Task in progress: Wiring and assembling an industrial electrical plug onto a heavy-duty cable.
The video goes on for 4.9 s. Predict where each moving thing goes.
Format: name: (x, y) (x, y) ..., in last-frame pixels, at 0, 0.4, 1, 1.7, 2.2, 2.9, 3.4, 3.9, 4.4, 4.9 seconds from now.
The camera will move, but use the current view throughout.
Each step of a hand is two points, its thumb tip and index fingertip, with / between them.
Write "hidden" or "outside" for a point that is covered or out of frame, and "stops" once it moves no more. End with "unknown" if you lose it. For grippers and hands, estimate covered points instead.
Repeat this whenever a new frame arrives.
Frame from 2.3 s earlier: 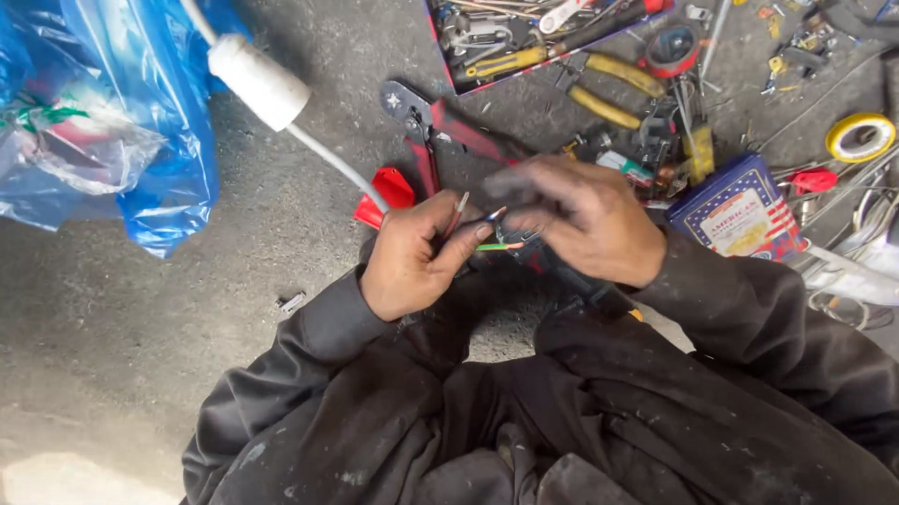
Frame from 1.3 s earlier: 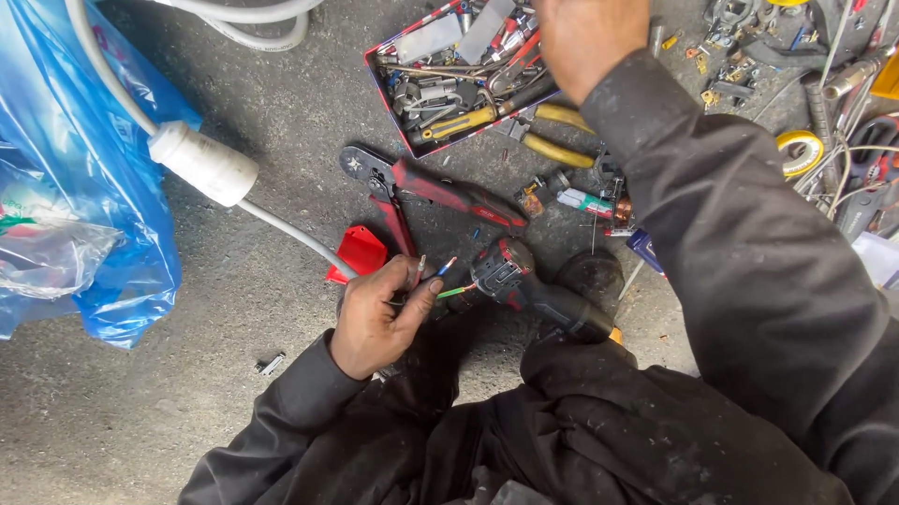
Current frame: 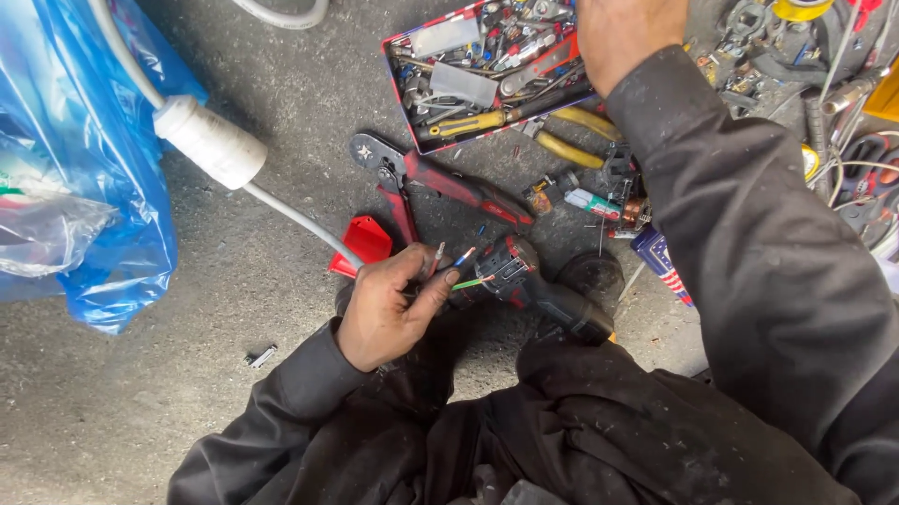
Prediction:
grey-white cable with stripped coloured wires: (326, 237) (325, 239) (320, 247) (314, 252) (314, 254) (331, 239) (286, 247) (276, 232) (290, 252) (297, 252)
white plug housing: (211, 142) (207, 145) (216, 164) (212, 172) (212, 171) (237, 162) (204, 162) (210, 167) (215, 188) (216, 176)
red-handled crimping tool: (398, 168) (398, 168) (398, 168) (398, 168) (398, 168) (398, 168) (389, 159) (746, 394) (544, 243) (486, 261)
small wire ferrule: hidden hidden (488, 238) (472, 248) (465, 262) (435, 261) (380, 266) (362, 248) (421, 257) (443, 262)
left hand: (450, 277)/(441, 271) (446, 275)/(436, 269) (446, 276)/(434, 273) (447, 285)/(434, 282) (447, 289)/(438, 282) (422, 288)/(423, 252) (369, 285)/(375, 270) (348, 272)/(363, 251) (404, 281)/(416, 262) (433, 283)/(423, 288)

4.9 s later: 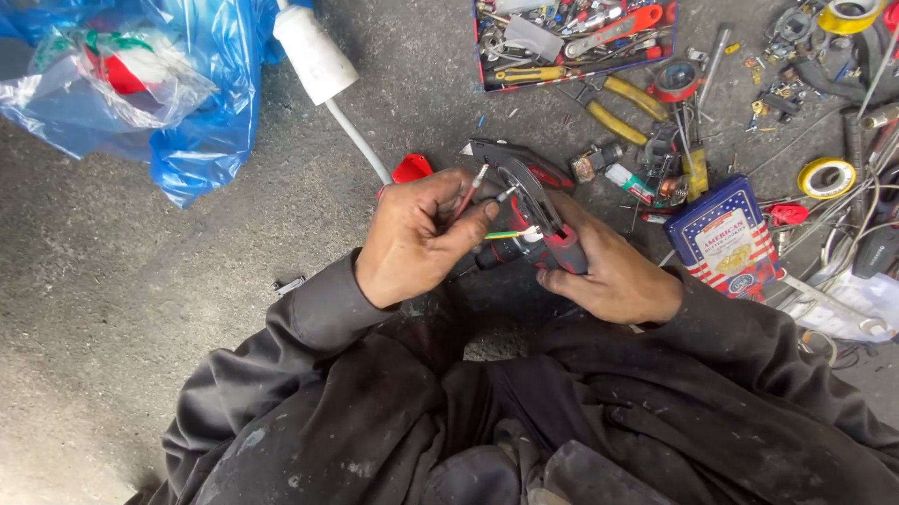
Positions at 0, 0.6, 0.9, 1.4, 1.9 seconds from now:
grey-white cable with stripped coloured wires: (368, 154) (376, 158) (379, 157) (401, 148) (407, 151)
white plug housing: (315, 55) (319, 54) (322, 49) (354, 42) (372, 51)
red-handled crimping tool: (541, 208) (524, 229) (520, 225) (525, 218) (528, 211)
small wire ferrule: (506, 194) hidden hidden hidden (483, 201)
left hand: (492, 213)/(480, 218) (493, 229)/(477, 232) (489, 226)/(477, 226) (490, 217)/(481, 220) (471, 215)/(470, 212)
right hand: (541, 279)/(537, 190) (533, 281)/(524, 204) (509, 281)/(522, 212) (499, 261)/(514, 217) (503, 249)/(504, 191)

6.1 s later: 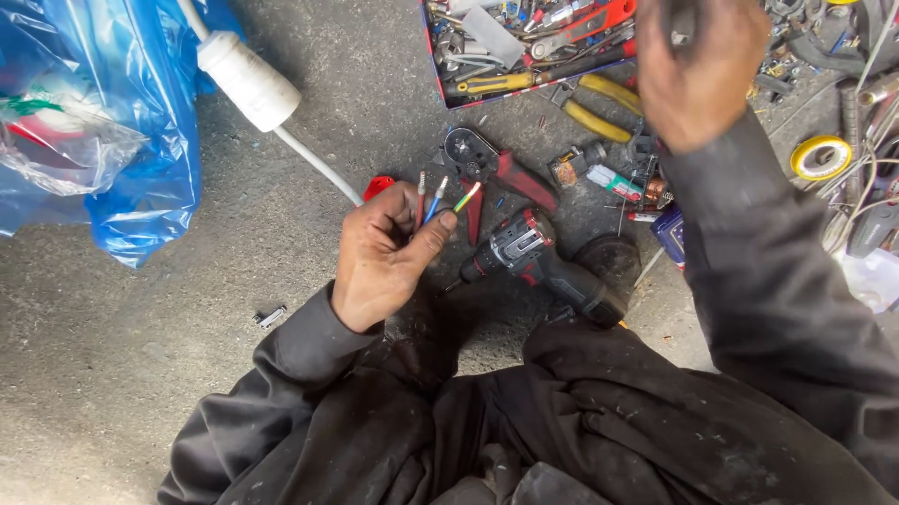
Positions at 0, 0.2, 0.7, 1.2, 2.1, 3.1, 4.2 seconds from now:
grey-white cable with stripped coloured wires: (334, 178) (334, 177) (337, 183) (336, 184) (344, 183) (360, 162) (382, 162)
white plug housing: (249, 81) (249, 81) (252, 85) (252, 89) (257, 89) (294, 74) (318, 76)
red-handled crimping tool: (485, 163) (485, 163) (485, 163) (485, 163) (485, 163) (489, 159) (521, 223)
small wire ferrule: (442, 185) (443, 183) (453, 200) (462, 214) (467, 224) (395, 205) (454, 207)
small wire ferrule: hidden hidden (495, 200) (491, 216) (481, 232) (434, 208) (496, 208)
left hand: (449, 217)/(437, 227) (452, 219)/(440, 229) (457, 233)/(445, 238) (460, 243)/(443, 245) (466, 248)/(454, 239) (423, 223)/(424, 218) (481, 222)/(470, 222)

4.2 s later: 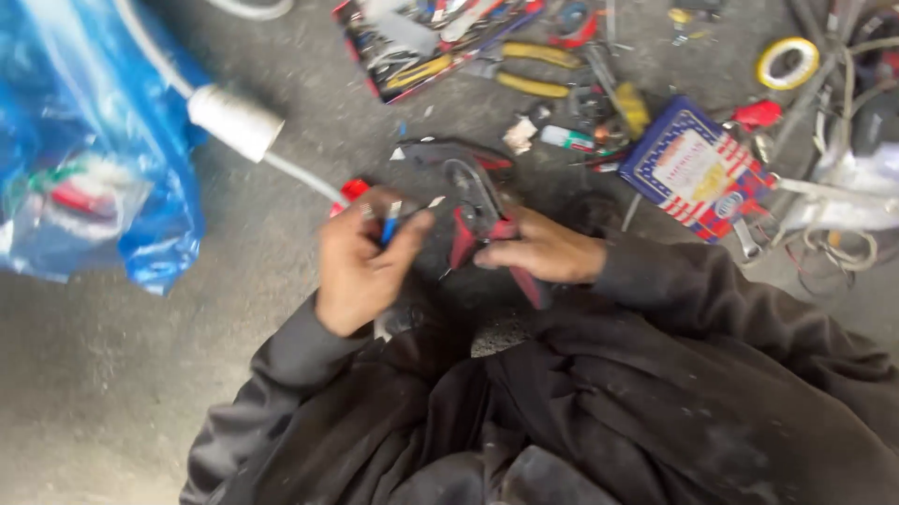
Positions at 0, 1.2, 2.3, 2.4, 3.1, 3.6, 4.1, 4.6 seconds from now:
grey-white cable with stripped coloured wires: (316, 182) (327, 187) (334, 187) (338, 178) (331, 179) (314, 182) (332, 179) (320, 164)
white plug housing: (236, 122) (232, 119) (243, 111) (247, 105) (244, 116) (238, 119) (247, 109) (236, 90)
red-handled crimping tool: (482, 210) (466, 223) (434, 254) (431, 246) (416, 224) (446, 210) (452, 150) (432, 140)
left hand: (424, 218)/(413, 220) (435, 226)/(420, 224) (455, 263)/(432, 241) (452, 254)/(429, 237) (442, 237)/(408, 211) (370, 241)/(370, 228) (402, 244)/(400, 232) (370, 227)/(367, 221)
right hand: (484, 260)/(460, 232) (470, 265)/(466, 201) (462, 277)/(458, 243) (458, 266)/(455, 232) (438, 231)/(448, 204) (440, 226)/(437, 199) (494, 202)/(485, 177) (650, 109)/(651, 95)

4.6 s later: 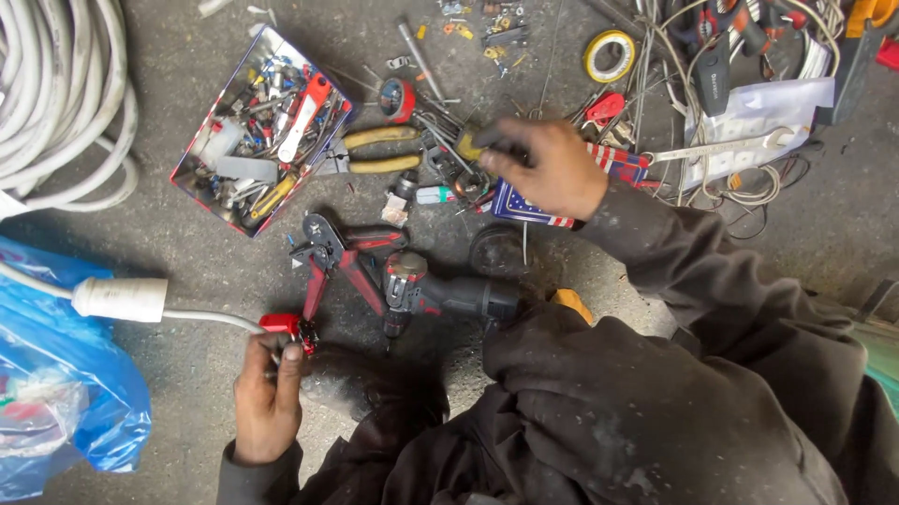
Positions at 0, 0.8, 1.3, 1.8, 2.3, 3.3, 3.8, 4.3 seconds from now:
grey-white cable with stripped coloured wires: (228, 318) (223, 320) (230, 312) (233, 304) stops
white plug housing: (121, 299) (112, 280) (112, 277) (116, 272) (114, 270) (123, 267) (118, 271) (115, 269)
left hand: (297, 351)/(294, 345) (269, 380)/(265, 374) (279, 368)/(276, 362) (290, 359)/(286, 355) (298, 352)/(293, 347) (303, 347)/(298, 341) stops
right hand: (491, 151)/(489, 137) (546, 72)/(559, 40) (519, 56)/(523, 34) (523, 81)/(526, 66) (511, 91)/(519, 69) (551, 83)/(556, 77) unknown

